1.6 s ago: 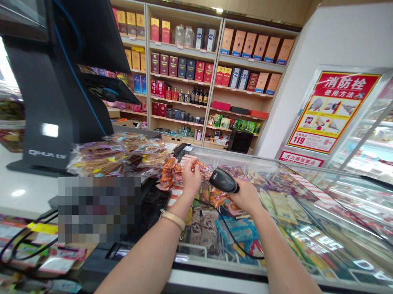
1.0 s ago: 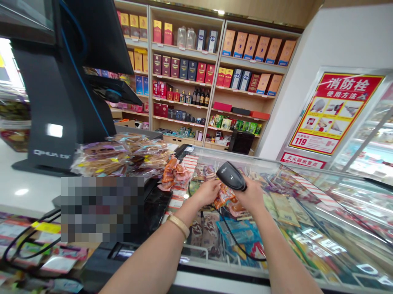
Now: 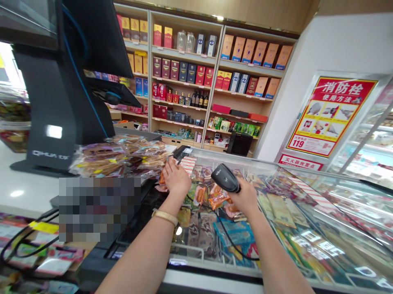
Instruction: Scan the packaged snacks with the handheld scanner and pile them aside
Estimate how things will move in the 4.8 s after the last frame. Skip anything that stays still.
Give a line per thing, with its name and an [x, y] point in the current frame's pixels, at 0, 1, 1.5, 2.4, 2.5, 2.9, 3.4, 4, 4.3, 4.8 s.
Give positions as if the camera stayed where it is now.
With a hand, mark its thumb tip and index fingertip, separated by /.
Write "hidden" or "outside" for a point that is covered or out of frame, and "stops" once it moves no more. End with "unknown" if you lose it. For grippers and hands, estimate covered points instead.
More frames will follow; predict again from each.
small orange snack packet: hidden [193, 161] [202, 170] [208, 193] [206, 195] [206, 195] [206, 195] hidden hidden hidden
left hand: [182, 171]/[179, 166] [193, 162]/[193, 158] [198, 166]/[202, 162] [207, 179]/[210, 181] [197, 176]/[198, 168] [185, 176]/[186, 175] [200, 166]/[198, 163] [200, 171]/[198, 161] [199, 171]/[199, 162] [198, 178]/[201, 170]

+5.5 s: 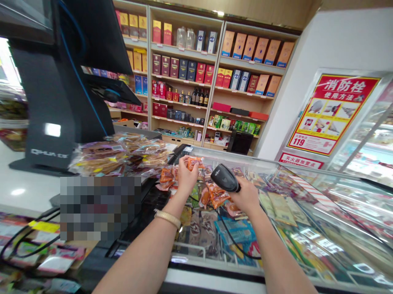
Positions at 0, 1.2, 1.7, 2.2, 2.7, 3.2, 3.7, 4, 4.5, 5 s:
small orange snack packet: [194, 163] [214, 188] hidden hidden hidden hidden hidden hidden hidden hidden
small orange snack packet: hidden hidden hidden hidden [194, 168] [197, 167] [200, 169] [202, 169] [212, 185] hidden
left hand: [196, 164]/[190, 158] [216, 178]/[215, 188] [197, 183]/[199, 179] [197, 182]/[198, 178] [198, 171]/[197, 168] [199, 166]/[196, 163] [202, 167]/[200, 164] [201, 167]/[200, 164] [212, 178]/[214, 180] [189, 176]/[184, 170]

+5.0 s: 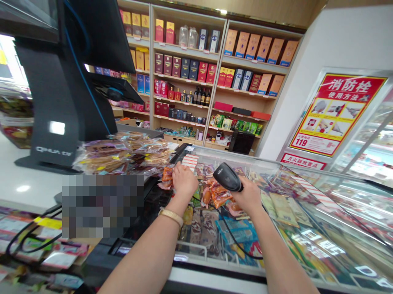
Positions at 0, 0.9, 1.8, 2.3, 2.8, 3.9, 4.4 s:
small orange snack packet: hidden [200, 164] [214, 174] hidden hidden hidden hidden
left hand: [190, 175]/[185, 169] [199, 169]/[196, 160] [212, 178]/[215, 171] [198, 177]/[200, 170] [190, 178]/[190, 173] [203, 168]/[202, 169] [205, 169]/[204, 172]

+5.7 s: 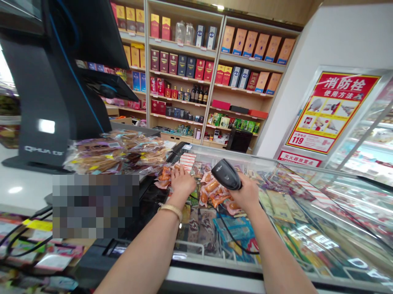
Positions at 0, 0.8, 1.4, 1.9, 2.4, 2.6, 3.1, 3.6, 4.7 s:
left hand: [192, 178]/[187, 171] [194, 160]/[192, 157] [200, 164]/[198, 159] [202, 173]/[204, 167] [184, 175]/[187, 173] [190, 169]/[189, 161] [200, 160]/[195, 159] [199, 160]/[198, 160] [181, 172]/[179, 162]

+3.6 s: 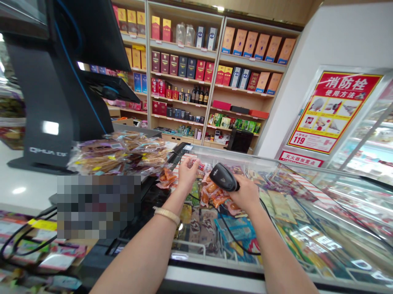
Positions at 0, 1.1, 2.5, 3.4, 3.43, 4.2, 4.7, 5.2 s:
black handheld barcode scanner: [224, 178] [224, 176] [210, 186] [221, 180] [222, 180] [216, 185] [213, 186] [213, 186]
small orange snack packet: hidden hidden [187, 172] [198, 178] [195, 184] stops
left hand: [200, 160]/[199, 161] [182, 172]/[181, 162] [180, 173]/[176, 169] [184, 175]/[191, 170] [181, 174]/[188, 169] [170, 180]/[171, 179] [174, 187]/[176, 185] [176, 178]/[173, 179]
right hand: [228, 188]/[226, 181] [227, 185]/[226, 179] [213, 194]/[210, 183] [224, 187]/[223, 182] [224, 187]/[223, 182] [217, 191]/[216, 182] [214, 193]/[214, 181] [215, 193]/[213, 182]

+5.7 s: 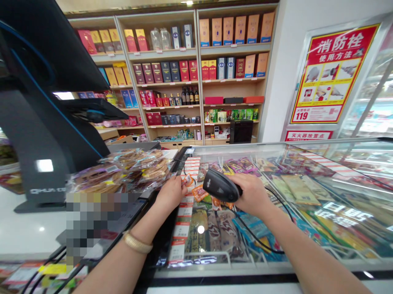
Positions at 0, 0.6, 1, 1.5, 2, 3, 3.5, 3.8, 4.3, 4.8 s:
small orange snack packet: [188, 182] [195, 175] [197, 177] [201, 190] hidden hidden hidden hidden hidden hidden
small red and white snack packet: hidden hidden hidden hidden [186, 180] [195, 178] [202, 193] [201, 213] stops
clear bag of brown snacks: hidden hidden hidden hidden hidden hidden [154, 169] [154, 169] [155, 168] [149, 181]
left hand: [183, 185]/[183, 183] [189, 177]/[189, 174] [191, 178]/[190, 175] [183, 185]/[187, 176] [187, 182]/[190, 180] [193, 177]/[193, 172] [193, 182]/[199, 174] [149, 167]/[149, 155] [145, 165]/[152, 158] [149, 162]/[150, 162]

